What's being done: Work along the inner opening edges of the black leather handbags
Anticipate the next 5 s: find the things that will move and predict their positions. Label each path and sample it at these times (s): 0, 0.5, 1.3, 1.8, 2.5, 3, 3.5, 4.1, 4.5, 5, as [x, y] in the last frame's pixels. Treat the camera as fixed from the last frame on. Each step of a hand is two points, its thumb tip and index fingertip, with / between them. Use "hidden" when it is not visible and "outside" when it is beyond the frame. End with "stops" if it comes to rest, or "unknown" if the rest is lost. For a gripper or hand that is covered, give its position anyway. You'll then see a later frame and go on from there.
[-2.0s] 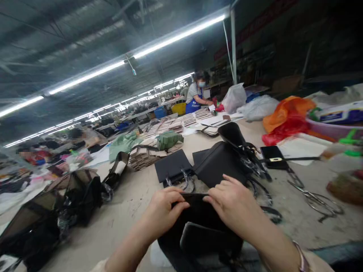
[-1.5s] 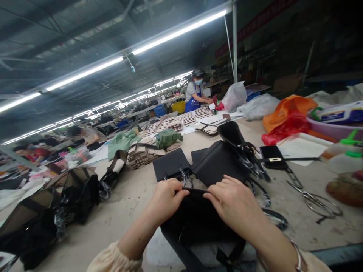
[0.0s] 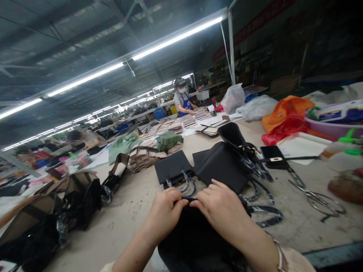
black leather handbag: [197, 240] [200, 239] [204, 239] [203, 237] [206, 240] [206, 243] outside outside outside outside
left hand: [184, 198]/[180, 209] [188, 196]/[184, 207] [185, 199]/[186, 207] [184, 195]/[184, 204] [185, 194]/[182, 203] [186, 197]/[183, 203] [199, 229]/[195, 232] [179, 239]/[185, 233] [180, 239]/[185, 228] [191, 234]/[187, 236]
right hand: [195, 202]/[201, 205] [203, 209]/[208, 203] [205, 202]/[206, 205] [203, 201]/[203, 203] [199, 199]/[199, 196] [192, 199]/[204, 206] [200, 244]/[228, 255] [198, 221]/[211, 231] [200, 213]/[214, 228] [199, 216]/[213, 228]

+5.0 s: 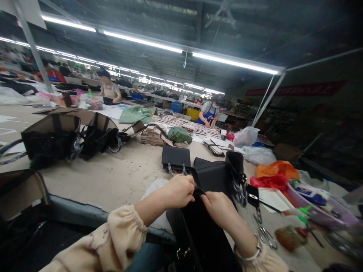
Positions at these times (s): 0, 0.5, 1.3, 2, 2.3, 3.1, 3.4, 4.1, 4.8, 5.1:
black leather handbag: [201, 234] [200, 233] [200, 233] [200, 232] [201, 231] [193, 208] [194, 209] [198, 211] [207, 214] [210, 220]
left hand: [194, 199]/[190, 199] [193, 189]/[189, 192] [190, 187]/[188, 192] [193, 190]/[191, 193] [191, 191]/[198, 181] [182, 191]/[190, 173] [185, 192]/[193, 177] [187, 192]/[196, 181] [201, 189]/[203, 183] [208, 196]/[209, 187]
right hand: [202, 193]/[205, 205] [202, 190]/[205, 203] [202, 194]/[202, 198] [204, 189]/[205, 196] [205, 187]/[206, 197] [200, 182]/[200, 191] [202, 183]/[203, 192] [206, 187]/[198, 181] [214, 187]/[207, 185] [217, 188]/[209, 186]

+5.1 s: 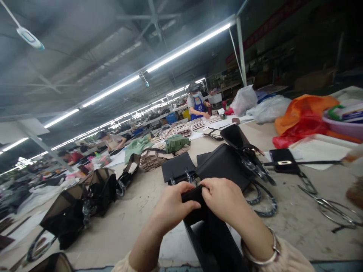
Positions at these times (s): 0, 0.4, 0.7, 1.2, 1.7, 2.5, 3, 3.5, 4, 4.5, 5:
black leather handbag: [211, 238] [204, 241] [198, 243] [197, 240] [196, 242] [193, 243] stops
left hand: [197, 205]/[197, 191] [191, 198]/[191, 198] [186, 200]/[187, 195] [188, 195]/[190, 201] [186, 195]/[188, 202] [171, 209]/[169, 195] [173, 207]/[170, 197] [172, 204]/[173, 205] [174, 204]/[174, 202] [176, 199]/[172, 207] [177, 196]/[173, 207]
right hand: [207, 187]/[200, 189] [203, 191]/[196, 192] [196, 192]/[191, 195] [196, 192]/[189, 194] [189, 203]/[188, 193] [190, 197]/[187, 196] [190, 196]/[190, 203] stops

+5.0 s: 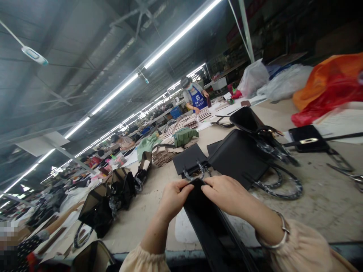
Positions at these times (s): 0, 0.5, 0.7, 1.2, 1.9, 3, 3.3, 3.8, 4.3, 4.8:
black leather handbag: [214, 230] [213, 231] [213, 231] [212, 232] [213, 233] [212, 237] [211, 237] [208, 231] [205, 223] [205, 227]
left hand: [193, 186]/[190, 196] [191, 195]/[189, 188] [186, 191]/[185, 191] [177, 182]/[178, 190] [187, 194]/[188, 196] [191, 196]/[189, 197] [191, 197]/[189, 197] [187, 197]/[189, 190] [176, 199]/[185, 189] [176, 201]/[184, 190]
right hand: [206, 185]/[209, 193] [206, 185]/[208, 194] [206, 185]/[208, 193] [206, 185]/[208, 194] [205, 186]/[209, 195] [204, 187]/[206, 195] [204, 188]/[205, 196] [204, 188]/[200, 191] [193, 194]/[191, 178] [179, 197]/[183, 193]

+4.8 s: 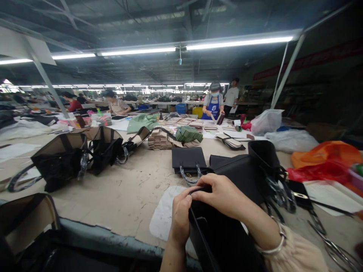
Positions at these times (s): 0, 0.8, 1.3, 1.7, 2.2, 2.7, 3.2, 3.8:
black leather handbag: [222, 238] [218, 237] [215, 236] [216, 236] [216, 235] [215, 235] [218, 236] [215, 237]
right hand: [195, 193]/[197, 191] [195, 197]/[194, 193] [193, 190]/[192, 192] [195, 195]/[193, 192] [192, 192]/[193, 194] [191, 193]/[193, 195] [193, 196]/[190, 191] [191, 191]/[189, 192]

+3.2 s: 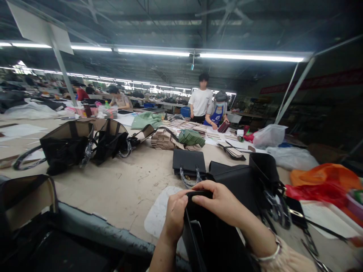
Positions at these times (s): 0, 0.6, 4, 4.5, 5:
black leather handbag: [214, 238] [212, 238] [221, 243] [219, 239] [216, 245]
left hand: [187, 195]/[199, 192] [187, 196]/[198, 190] [189, 199]/[194, 192] [187, 198]/[190, 191] unknown
right hand: [194, 197]/[191, 192] [192, 192]/[190, 193] [198, 204]/[194, 203] [191, 205]/[192, 202] [194, 210]/[189, 207]

